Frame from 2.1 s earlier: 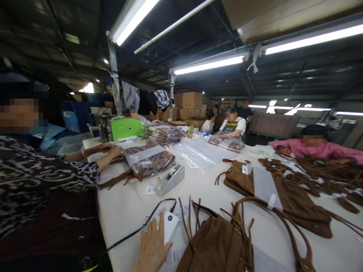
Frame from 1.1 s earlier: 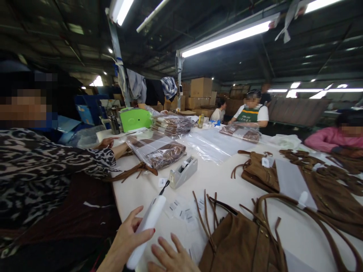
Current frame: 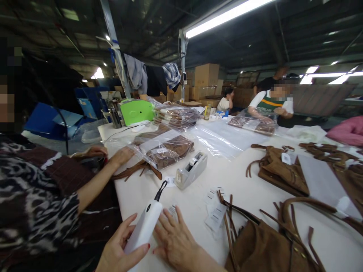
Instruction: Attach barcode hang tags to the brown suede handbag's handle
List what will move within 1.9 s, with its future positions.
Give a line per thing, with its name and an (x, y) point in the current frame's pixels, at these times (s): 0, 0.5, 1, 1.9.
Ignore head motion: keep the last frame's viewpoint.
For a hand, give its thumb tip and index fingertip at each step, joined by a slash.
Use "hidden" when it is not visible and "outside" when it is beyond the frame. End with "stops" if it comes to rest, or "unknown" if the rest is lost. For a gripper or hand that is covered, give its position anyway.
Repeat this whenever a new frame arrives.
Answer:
white power bank with black cord: (144, 229) (157, 225) (166, 230) (161, 236)
left hand: (145, 240)/(136, 216) (155, 239)/(148, 212) (170, 245)/(169, 224) (185, 270)/(180, 240)
right hand: (161, 245)/(159, 218) (191, 262)/(183, 229) (206, 254)/(208, 251) (224, 237)/(224, 243)

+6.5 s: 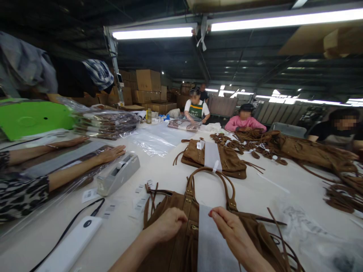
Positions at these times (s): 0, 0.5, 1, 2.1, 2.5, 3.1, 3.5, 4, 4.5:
long gray barcode hang tag: hidden hidden hidden (200, 213) (198, 216) (192, 218) (192, 214) (194, 209) (192, 210)
left hand: (179, 225)/(189, 226) (186, 199)/(189, 193) (176, 195)/(180, 196) (185, 200)/(185, 201) (190, 199)/(190, 205) (189, 202)/(189, 207) (188, 198)/(189, 207) (185, 195)/(185, 195) (188, 199)/(191, 204)
right hand: (212, 212)/(211, 223) (199, 196)/(196, 199) (193, 204)/(189, 196) (197, 209)/(197, 205) (191, 201)/(196, 202) (193, 206)/(189, 204) (194, 203)/(190, 206) (195, 194)/(194, 201) (193, 194)/(192, 201)

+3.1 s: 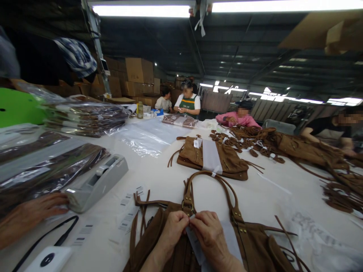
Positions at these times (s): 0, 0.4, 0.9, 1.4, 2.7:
long gray barcode hang tag: (195, 242) (194, 235) (198, 226) (195, 228) (195, 230)
left hand: (189, 219)/(189, 224) (188, 214)/(189, 224) (184, 210)/(183, 209) (188, 215)/(192, 221) (187, 218)/(191, 226)
right hand: (194, 225)/(189, 223) (195, 221)/(191, 224) (197, 209)/(196, 217) (194, 209)/(193, 217) (191, 212)/(192, 220)

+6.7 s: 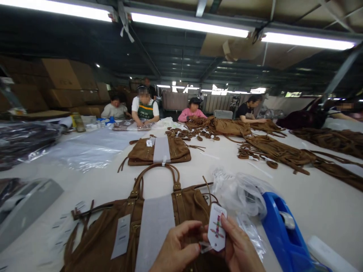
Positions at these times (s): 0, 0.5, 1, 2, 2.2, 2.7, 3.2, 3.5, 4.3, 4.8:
small white hang tag with red logo: (217, 227) (195, 229) (163, 238) (149, 215) (148, 214) (144, 213) (141, 211) (141, 211) (136, 204) (135, 197)
left hand: (203, 249)/(204, 228) (159, 249)/(160, 256) (129, 237)/(131, 242) (124, 200)/(131, 195) (123, 200)/(131, 195) (123, 199)/(128, 198) (112, 198)/(118, 198) (112, 200)/(116, 199) (116, 193)/(118, 196) (116, 196)/(117, 198)
right hand: (222, 216)/(215, 217) (204, 226)/(205, 215) (122, 232)/(122, 234) (137, 194)/(135, 199) (134, 195)/(132, 199) (131, 193)/(129, 196) (122, 195)/(120, 198) (123, 195)/(122, 198) (133, 198)/(135, 194) (132, 196)/(133, 196)

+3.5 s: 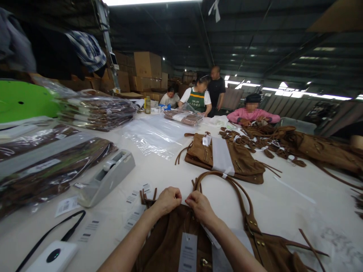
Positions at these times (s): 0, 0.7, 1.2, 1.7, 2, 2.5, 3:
long gray barcode hang tag: (188, 252) (188, 252) (188, 252) (192, 260) (192, 261) outside outside
small white hang tag with red logo: (212, 239) (208, 226) (213, 221) (212, 220) (215, 208) (193, 229) (191, 227)
left hand: (179, 201)/(182, 202) (187, 199)/(187, 201) (192, 208)/(190, 208) (193, 220)/(189, 218) (193, 214)/(191, 212) (187, 234)/(187, 230) (190, 251)/(193, 233)
right hand: (188, 200)/(187, 203) (203, 213)/(202, 206) (207, 214)/(207, 214) (217, 219)/(214, 216) (216, 209)/(216, 208) (192, 226)/(189, 226) (189, 219)/(188, 219)

